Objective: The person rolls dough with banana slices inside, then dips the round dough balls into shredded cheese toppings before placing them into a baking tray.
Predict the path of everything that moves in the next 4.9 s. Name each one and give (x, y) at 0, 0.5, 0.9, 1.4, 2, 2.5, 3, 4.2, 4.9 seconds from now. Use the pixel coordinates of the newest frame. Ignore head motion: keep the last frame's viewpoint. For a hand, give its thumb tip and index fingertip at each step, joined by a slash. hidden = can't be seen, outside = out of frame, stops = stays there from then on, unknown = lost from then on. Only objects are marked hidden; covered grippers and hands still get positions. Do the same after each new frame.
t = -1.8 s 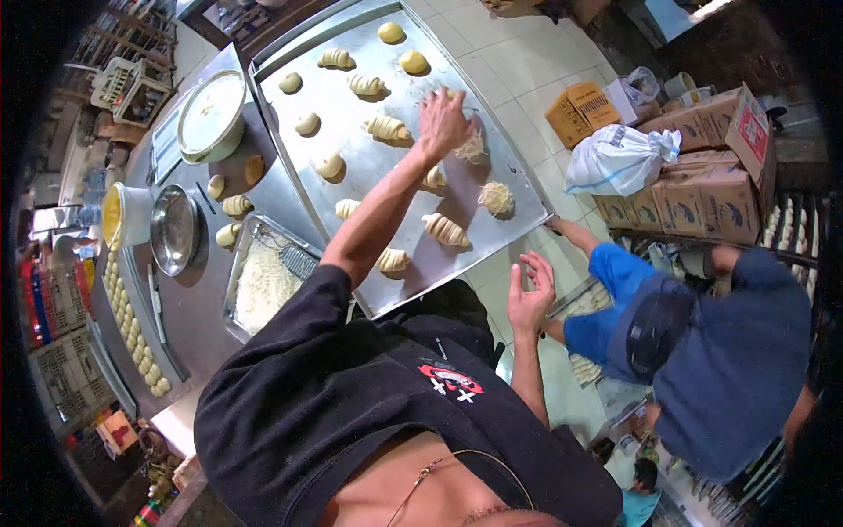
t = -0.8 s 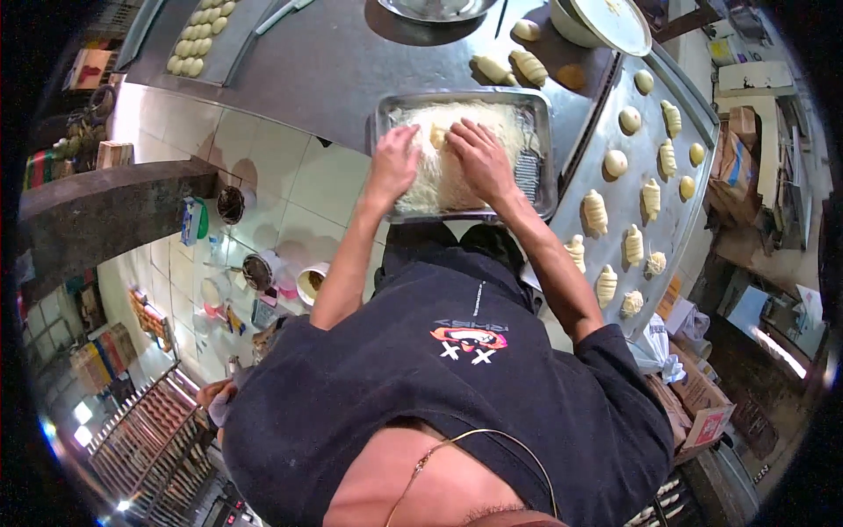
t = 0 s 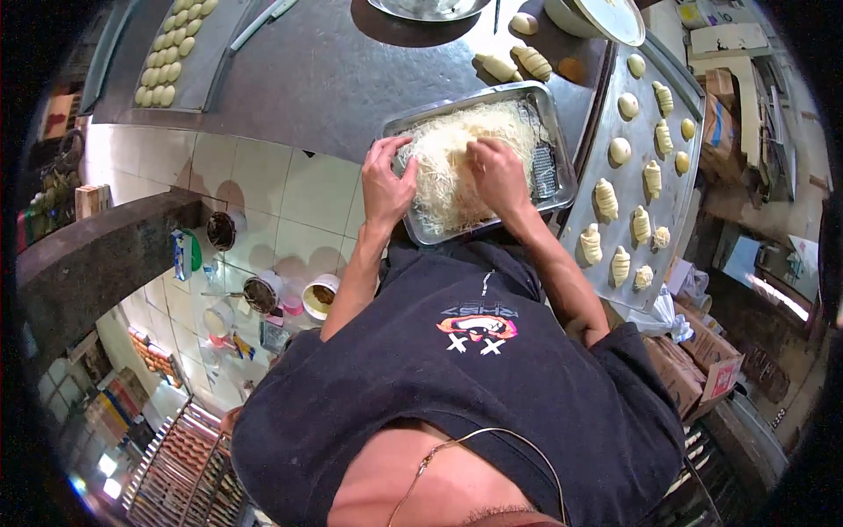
round dough ball: (462, 155) (497, 146) (568, 166) (671, 193) stops
round dough ball: (681, 162) (681, 162) (681, 162) (681, 162) (680, 162) (544, 144) (452, 161) (674, 174) (684, 159)
round dough ball: (688, 128) (688, 128) (688, 128) (688, 128) (688, 128) (688, 128) (688, 128) (688, 128) (675, 114)
left hand: (412, 156)/(409, 137) (482, 160)/(492, 119) (567, 184)/(585, 158) (661, 196)/(671, 182) (675, 174)/(684, 166) (542, 181)/(539, 128) (364, 189)/(349, 165) (666, 187)/(678, 173) (671, 123)/(678, 115)
right hand: (468, 163)/(467, 146) (505, 148)/(496, 132) (576, 179)/(564, 162) (645, 289)/(644, 275) (649, 288)/(650, 279) (554, 162)/(553, 136) (456, 168)/(451, 163) (656, 237)/(652, 222) (657, 292)/(655, 279)

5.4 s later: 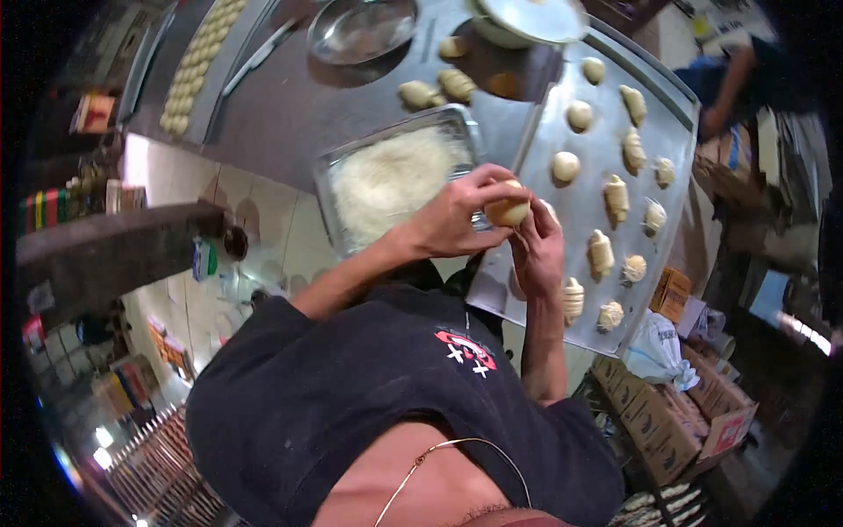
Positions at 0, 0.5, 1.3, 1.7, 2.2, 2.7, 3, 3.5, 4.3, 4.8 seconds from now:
round dough ball: (507, 209) (370, 167) (377, 168) (451, 179) (667, 133) (668, 142) stops
metal pan of shredded cheese: (399, 180) (399, 180) (399, 180) (399, 180) (399, 180) (399, 180) (399, 180) (407, 185) (288, 139) (250, 267)
large metal baking tray: (599, 195) (599, 195) (599, 195) (599, 195) (599, 195) (599, 195) (599, 195) (599, 195) (600, 199) (575, 244)
left hand: (508, 232)/(526, 191) (263, 218)/(254, 202) (318, 202)/(312, 176) (446, 197)/(463, 157) (660, 141)/(669, 129) (674, 141)/(680, 115) (544, 129)/(551, 91) (341, 199)/(331, 194) (246, 139)/(236, 133) (468, 222)/(472, 225)
right hand: (528, 209)/(521, 187) (376, 183)/(373, 183) (390, 168)/(389, 157) (468, 188)/(463, 164) (607, 291)/(611, 275) (589, 342)/(588, 337) (536, 346)/(522, 347) (497, 302)/(502, 305) (549, 305)/(550, 296) (510, 349)/(499, 337)

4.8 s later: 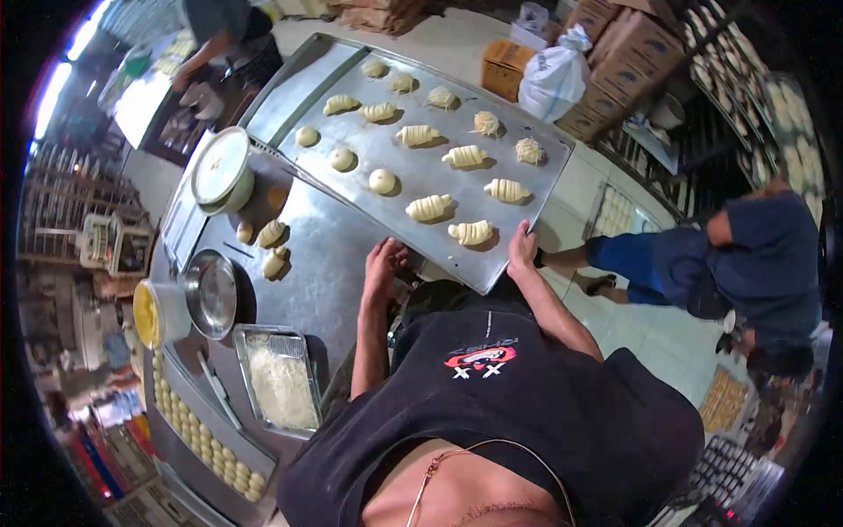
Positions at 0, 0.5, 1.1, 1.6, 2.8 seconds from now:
large metal baking tray: (419, 148) (427, 170) (441, 179) (436, 168) (566, 235)
left hand: (389, 239)/(396, 238) (339, 200)/(347, 201) (335, 209)/(334, 212) (342, 198)/(352, 186) (519, 152)/(526, 154)
right hand: (523, 217)/(517, 229) (523, 262)/(512, 266) (534, 272)/(530, 270) (510, 268)/(507, 267) (503, 343)/(500, 338)

